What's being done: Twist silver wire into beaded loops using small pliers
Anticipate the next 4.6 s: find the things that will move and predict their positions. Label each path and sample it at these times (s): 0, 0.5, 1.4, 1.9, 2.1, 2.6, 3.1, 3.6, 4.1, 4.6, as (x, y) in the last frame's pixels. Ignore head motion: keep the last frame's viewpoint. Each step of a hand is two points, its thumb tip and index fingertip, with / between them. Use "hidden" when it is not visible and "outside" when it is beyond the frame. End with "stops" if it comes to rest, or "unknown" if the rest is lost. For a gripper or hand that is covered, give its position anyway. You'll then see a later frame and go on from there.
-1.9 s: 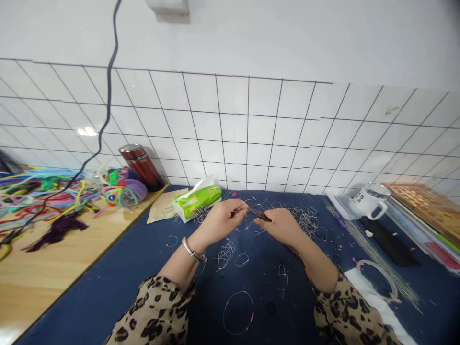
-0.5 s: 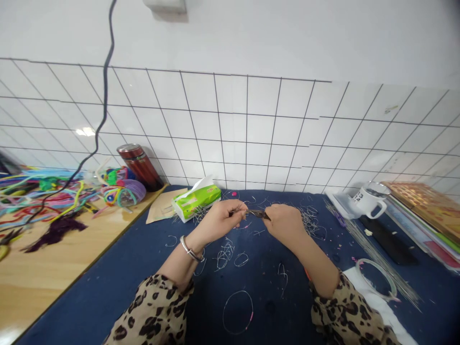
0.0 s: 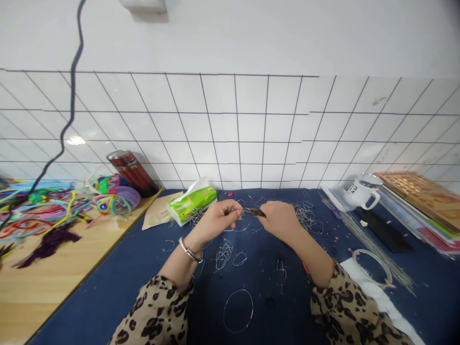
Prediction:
small yellow-handled pliers: (259, 213) (266, 206) (268, 205) (265, 209) (263, 210) (252, 220) (261, 209) (249, 222) stops
silver wire loop with pink beads: (241, 218) (247, 217) (254, 219) (252, 221) (251, 222) (247, 223) (249, 220) (245, 219) (245, 214) (245, 214)
left hand: (241, 212)/(241, 216) (246, 210)/(245, 214) (250, 212)/(248, 213) (249, 214)/(246, 214) (249, 217)/(245, 215) (250, 216)/(247, 215) (249, 215)/(246, 210) (248, 213)/(246, 210) (248, 212)/(246, 207) (246, 213)/(248, 212)
right hand: (259, 214)/(266, 217) (258, 214)/(255, 212) (264, 209)/(262, 211) (263, 212)/(260, 211) (262, 213)/(260, 213) (254, 221)/(253, 220) (258, 212)/(258, 211) (254, 214)/(252, 214) (255, 215)/(251, 208) (254, 216)/(255, 216)

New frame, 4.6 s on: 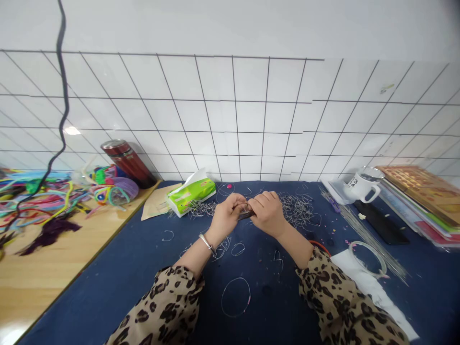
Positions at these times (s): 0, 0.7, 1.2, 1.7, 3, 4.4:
small yellow-handled pliers: (248, 214) (254, 208) (256, 207) (252, 218) (252, 211) (268, 195)
silver wire loop with pink beads: (243, 206) (244, 205) (246, 199) (239, 196) (241, 198) (250, 210)
right hand: (252, 208)/(253, 208) (254, 204)/(253, 206) (255, 203)/(253, 195) (253, 207)/(250, 200) (252, 205)/(252, 199) (260, 195)/(258, 199)

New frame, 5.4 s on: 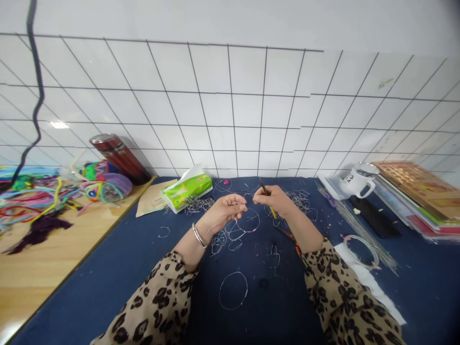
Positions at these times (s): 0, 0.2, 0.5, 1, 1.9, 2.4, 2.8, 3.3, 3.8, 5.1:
small yellow-handled pliers: (267, 195) (264, 198) (267, 201) (273, 217) (278, 217) (277, 221) (280, 217) (283, 216) (280, 219) (284, 219)
silver wire loop with pink beads: (248, 217) (246, 218) (244, 210) (251, 215) (255, 218) (255, 218) (258, 222) (260, 220) (265, 229) (264, 224)
left hand: (246, 207)/(246, 203) (244, 207)/(245, 205) (241, 203)/(241, 202) (245, 206)/(244, 205) (249, 209)/(248, 208) (250, 209)/(249, 209) (255, 216)/(254, 215) (255, 212)/(253, 212) (262, 221)/(261, 220) (258, 217)/(257, 216)
right hand: (257, 199)/(255, 200) (255, 202)/(254, 203) (256, 202)/(257, 205) (265, 221)/(265, 218) (270, 220)/(267, 214) (269, 224)/(265, 223) (272, 221)/(269, 220) (273, 217)/(271, 219) (271, 221)/(271, 223) (272, 215)/(270, 219)

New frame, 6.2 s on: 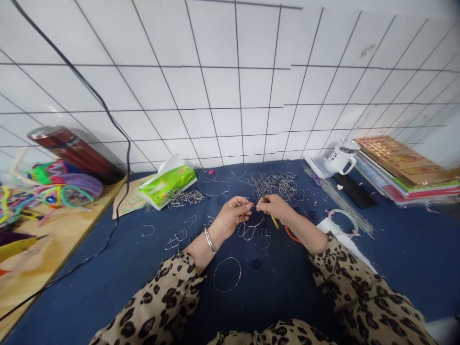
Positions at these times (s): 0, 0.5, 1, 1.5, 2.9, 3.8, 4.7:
small yellow-handled pliers: (268, 206) (268, 206) (262, 204) (270, 205) (259, 208) (253, 212) (254, 212)
silver wire loop with pink beads: (252, 214) (251, 213) (243, 218) (241, 226) (231, 217) stops
left hand: (251, 207)/(248, 203) (249, 204)/(247, 203) (245, 209)/(246, 205) (246, 206)/(249, 205) (233, 195)/(237, 197) (234, 201)/(238, 202) (236, 200)/(238, 203)
right hand: (259, 208)/(259, 210) (257, 206)/(258, 209) (253, 201)/(254, 206) (264, 190)/(260, 200) (257, 211)/(256, 220) (253, 219)/(255, 227) (249, 219)/(255, 225)

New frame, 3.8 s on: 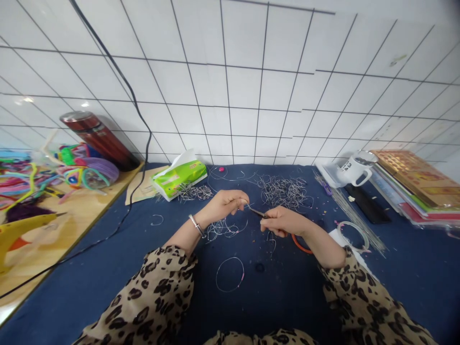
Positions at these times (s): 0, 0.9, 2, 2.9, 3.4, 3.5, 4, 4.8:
small yellow-handled pliers: (264, 216) (264, 215) (262, 209) (262, 212) (263, 210) (263, 209) (267, 205) (268, 215)
silver wire loop with pink beads: (238, 218) (238, 218) (233, 224) (233, 228) (236, 228) (237, 227) (240, 222) (241, 216)
left hand: (246, 202)/(249, 204) (248, 201)/(248, 204) (246, 204)/(246, 208) (249, 209)/(247, 214) (249, 208)/(248, 211) (249, 208)/(248, 209) (249, 203)/(250, 207) (249, 201)/(252, 203)
right hand: (263, 222)/(264, 230) (259, 222)/(264, 228) (269, 210)/(269, 207) (271, 209)/(270, 211) (270, 208)/(269, 206) (271, 207)/(270, 206) (269, 207)/(270, 204) (262, 219)/(264, 227)

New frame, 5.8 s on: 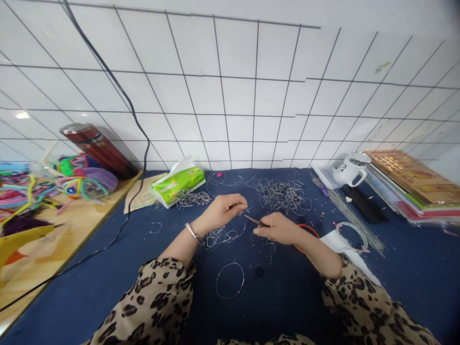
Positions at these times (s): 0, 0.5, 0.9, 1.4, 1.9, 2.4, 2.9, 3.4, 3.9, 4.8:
small yellow-handled pliers: (260, 223) (265, 213) (259, 214) (257, 218) (257, 217) (254, 222) (251, 226) (251, 227) (251, 227) (255, 223)
silver wire loop with pink beads: (235, 222) (232, 223) (229, 230) (226, 236) (228, 234) (226, 234) (227, 236) (227, 237) (227, 237) (227, 234)
left hand: (245, 206)/(247, 210) (242, 204)/(243, 208) (243, 209)/(243, 213) (244, 215)/(242, 218) (244, 213)/(243, 216) (240, 219)/(240, 222) (239, 224)/(239, 229) (238, 223)/(239, 229) (239, 224)/(240, 228) (241, 218)/(240, 221)
right hand: (255, 231)/(265, 236) (260, 218)/(267, 220) (265, 213)/(264, 209) (264, 214)/(261, 213) (264, 215)/(264, 214) (260, 216)/(258, 215) (258, 219)/(254, 219) (259, 220)/(255, 220) (259, 221)/(257, 221) (262, 219)/(263, 221)

